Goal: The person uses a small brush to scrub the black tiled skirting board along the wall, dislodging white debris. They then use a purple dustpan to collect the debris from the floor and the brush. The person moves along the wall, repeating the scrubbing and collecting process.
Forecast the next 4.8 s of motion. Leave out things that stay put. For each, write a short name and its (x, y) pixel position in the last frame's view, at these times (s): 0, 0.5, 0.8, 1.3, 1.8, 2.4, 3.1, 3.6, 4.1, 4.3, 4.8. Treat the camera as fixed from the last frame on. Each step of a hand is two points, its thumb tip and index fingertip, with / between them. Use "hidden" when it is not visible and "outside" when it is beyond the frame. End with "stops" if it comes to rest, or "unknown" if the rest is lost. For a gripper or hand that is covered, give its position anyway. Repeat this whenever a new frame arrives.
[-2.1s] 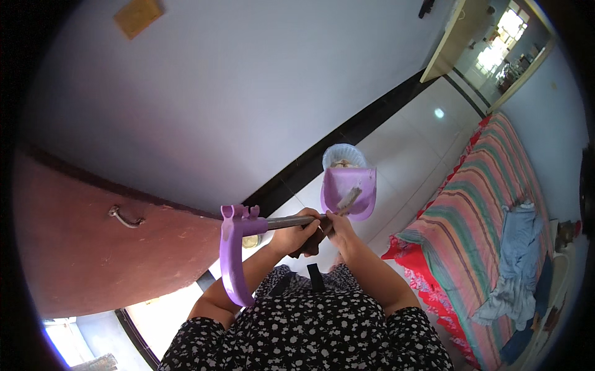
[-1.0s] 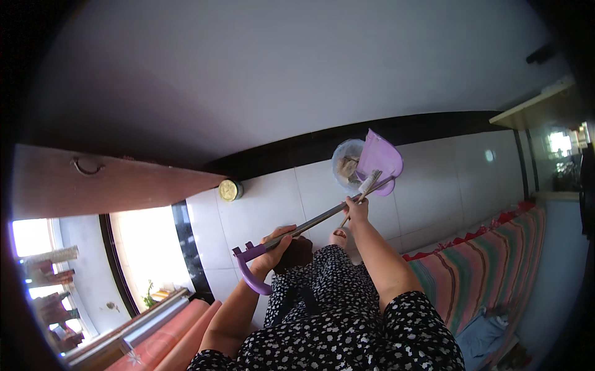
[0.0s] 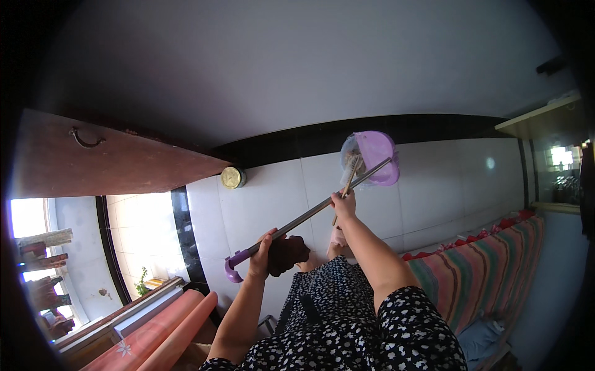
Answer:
purple long-handled dustpan: (377, 159) (393, 162) (390, 171) (412, 186) (436, 202) (442, 210) (427, 216) (458, 230) (460, 218) (456, 221) (435, 219)
small wooden hand brush: (349, 181) (362, 186) (385, 189) (404, 197) (404, 182) (393, 197) (384, 177) (354, 162) (365, 139) (371, 135) (383, 136)
dark brown cloth: (287, 253) (302, 237) (332, 223) (334, 224) (325, 252) (356, 267) (340, 254) (359, 291) (347, 289) (338, 295) (338, 271)
left hand: (267, 236)/(275, 230) (303, 214)/(299, 199) (337, 198)/(333, 190) (335, 203)/(328, 190) (317, 220)/(317, 206) (369, 225)/(358, 207) (352, 222)/(337, 212) (347, 289)/(323, 261) (327, 279)/(301, 256) (321, 279)/(298, 256) (335, 235)/(320, 222)
right hand: (332, 194)/(340, 192) (339, 189)/(348, 188) (350, 189)/(355, 190) (388, 203)/(387, 197) (394, 197)/(402, 192) (384, 213)/(388, 210) (393, 189)/(401, 168) (366, 173)/(371, 160) (375, 151)/(387, 145) (380, 150)/(391, 144) (385, 152)/(395, 151)

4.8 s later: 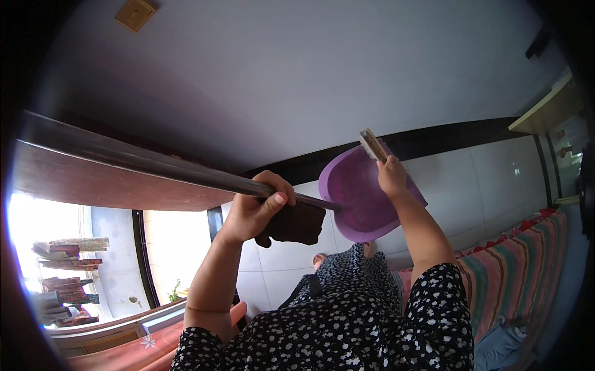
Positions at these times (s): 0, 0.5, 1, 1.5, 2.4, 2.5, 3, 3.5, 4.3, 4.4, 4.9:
purple long-handled dustpan: (364, 192) (368, 185) (355, 181) (365, 165) (363, 176) (367, 174) (355, 156) (355, 159) (385, 175) (394, 183) (370, 168)
small wooden hand brush: (376, 148) (370, 152) (365, 187) (369, 165) (374, 159) (365, 180) (362, 184) (392, 179) (372, 193) (368, 196) (385, 169)
dark brown cloth: (295, 224) (304, 217) (304, 215) (302, 211) (301, 216) (303, 215) (295, 196) (284, 184) (312, 187) (318, 193) (295, 198)
left hand: (286, 197)/(284, 195) (298, 195)/(294, 193) (304, 196)/(299, 194) (294, 195)/(287, 191) (287, 200)/(280, 196) (286, 198)/(280, 195) (273, 177)/(269, 174) (277, 154)/(273, 154) (305, 145)/(301, 150) (304, 147)/(300, 151) (286, 164)/(283, 165)
right hand: (378, 162)/(388, 161) (373, 166)/(382, 165) (378, 192)/(381, 185) (378, 174)/(383, 167) (382, 172)/(387, 166) (377, 177)/(381, 172) (371, 185)/(375, 177) (397, 181)/(403, 171) (385, 200)/(385, 191) (382, 203)/(384, 195) (398, 180)/(397, 167)

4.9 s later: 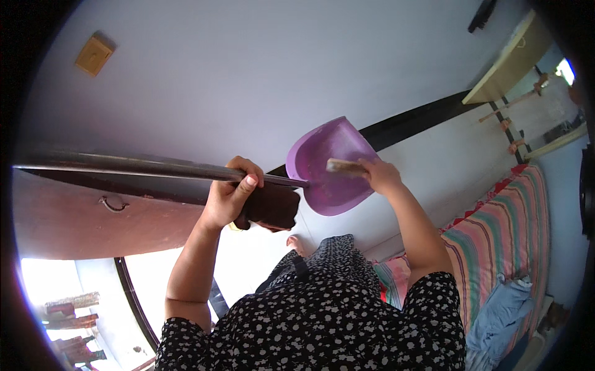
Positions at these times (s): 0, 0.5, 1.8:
purple long-handled dustpan: (333, 167) (311, 181) (347, 178)
small wooden hand brush: (349, 168) (316, 178) (357, 199)
dark brown cloth: (271, 208) (247, 215) (332, 169)
left hand: (257, 179)/(254, 180) (237, 188)/(237, 190) (358, 155)/(350, 153)
right hand: (363, 175)/(360, 163) (333, 182)/(327, 169) (355, 212)/(361, 212)

